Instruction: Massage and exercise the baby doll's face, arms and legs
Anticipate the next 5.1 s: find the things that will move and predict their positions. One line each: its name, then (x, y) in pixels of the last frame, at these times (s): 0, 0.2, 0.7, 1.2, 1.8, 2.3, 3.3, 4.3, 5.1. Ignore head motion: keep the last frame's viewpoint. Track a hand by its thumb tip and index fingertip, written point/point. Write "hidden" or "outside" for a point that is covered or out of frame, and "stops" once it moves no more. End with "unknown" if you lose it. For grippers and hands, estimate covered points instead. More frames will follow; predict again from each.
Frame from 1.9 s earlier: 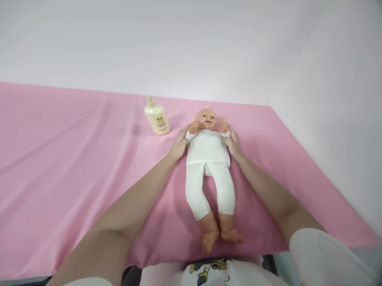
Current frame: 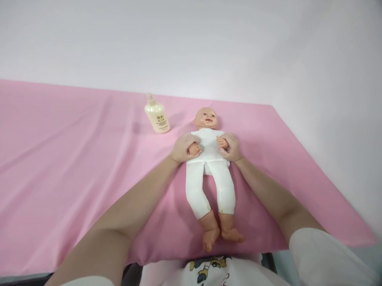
left hand: (202, 152)/(198, 147) (201, 146)/(198, 136) (192, 136)/(191, 124) (190, 136)/(189, 127) (198, 142)/(193, 134) (192, 135)/(186, 122) (190, 134)/(172, 116) (191, 134)/(187, 122) (189, 132)/(173, 116)
right hand: (217, 148)/(217, 143) (218, 143)/(219, 133) (224, 134)/(227, 120) (225, 135)/(226, 126) (221, 139)/(227, 126) (225, 134)/(230, 120) (229, 133)/(245, 120) (225, 134)/(229, 120) (227, 132)/(240, 119)

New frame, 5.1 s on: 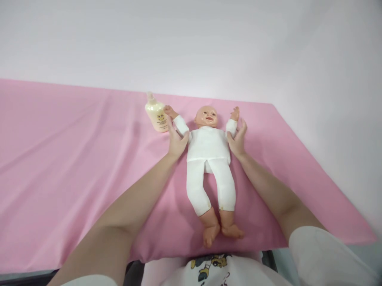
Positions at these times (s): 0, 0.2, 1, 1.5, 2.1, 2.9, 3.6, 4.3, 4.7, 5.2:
left hand: (189, 131)/(173, 115) (197, 138)/(190, 121) (194, 136)/(192, 123) (191, 136)/(187, 125) (197, 137)/(191, 124) (192, 133)/(186, 119) (191, 133)/(182, 122) (200, 143)/(195, 138) (193, 133)/(186, 120) (190, 134)/(187, 125)
right hand: (228, 131)/(240, 117) (225, 135)/(237, 120) (225, 132)/(229, 118) (226, 134)/(227, 122) (222, 134)/(231, 120) (227, 132)/(227, 117) (227, 132)/(227, 121) (219, 139)/(221, 134) (225, 132)/(230, 119) (225, 135)/(228, 122)

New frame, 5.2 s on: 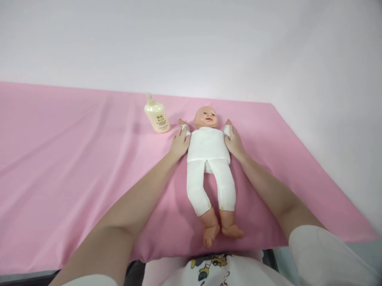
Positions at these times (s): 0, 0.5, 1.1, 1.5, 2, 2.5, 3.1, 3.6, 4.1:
right hand: (224, 135)/(227, 122) (226, 131)/(238, 119) (217, 141)/(216, 134) (224, 133)/(231, 118) (225, 135)/(228, 125) (225, 132)/(232, 121) (221, 135)/(227, 122) (224, 133)/(226, 123) (225, 133)/(232, 119)

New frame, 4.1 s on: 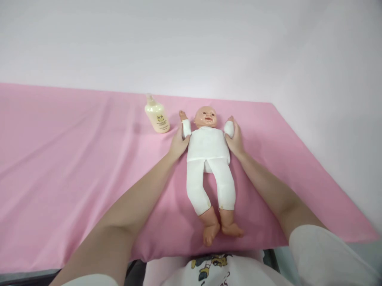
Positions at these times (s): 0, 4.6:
left hand: (191, 134)/(183, 122) (195, 138)/(197, 130)

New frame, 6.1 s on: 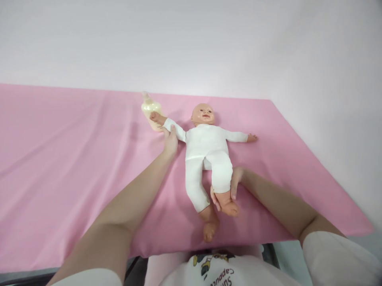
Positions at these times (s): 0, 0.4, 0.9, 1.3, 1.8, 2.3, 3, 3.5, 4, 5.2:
right hand: (242, 199)/(223, 202) (236, 155)/(224, 163) (228, 146)/(220, 151) (231, 151)/(218, 159) (239, 202)/(221, 200) (244, 169)/(224, 173) (228, 148)/(218, 155) unknown

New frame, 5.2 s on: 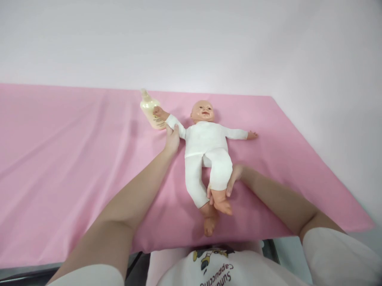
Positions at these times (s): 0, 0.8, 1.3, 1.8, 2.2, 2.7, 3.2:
left hand: (175, 123)/(173, 119) (194, 133)/(195, 127) (196, 136)/(199, 130) (189, 129)/(189, 123) (183, 126)/(188, 123) (190, 130)/(189, 123) (196, 137)/(197, 130)
right hand: (223, 187)/(212, 187) (233, 151)/(221, 162) (224, 142)/(216, 153) (233, 164)/(217, 173) unknown

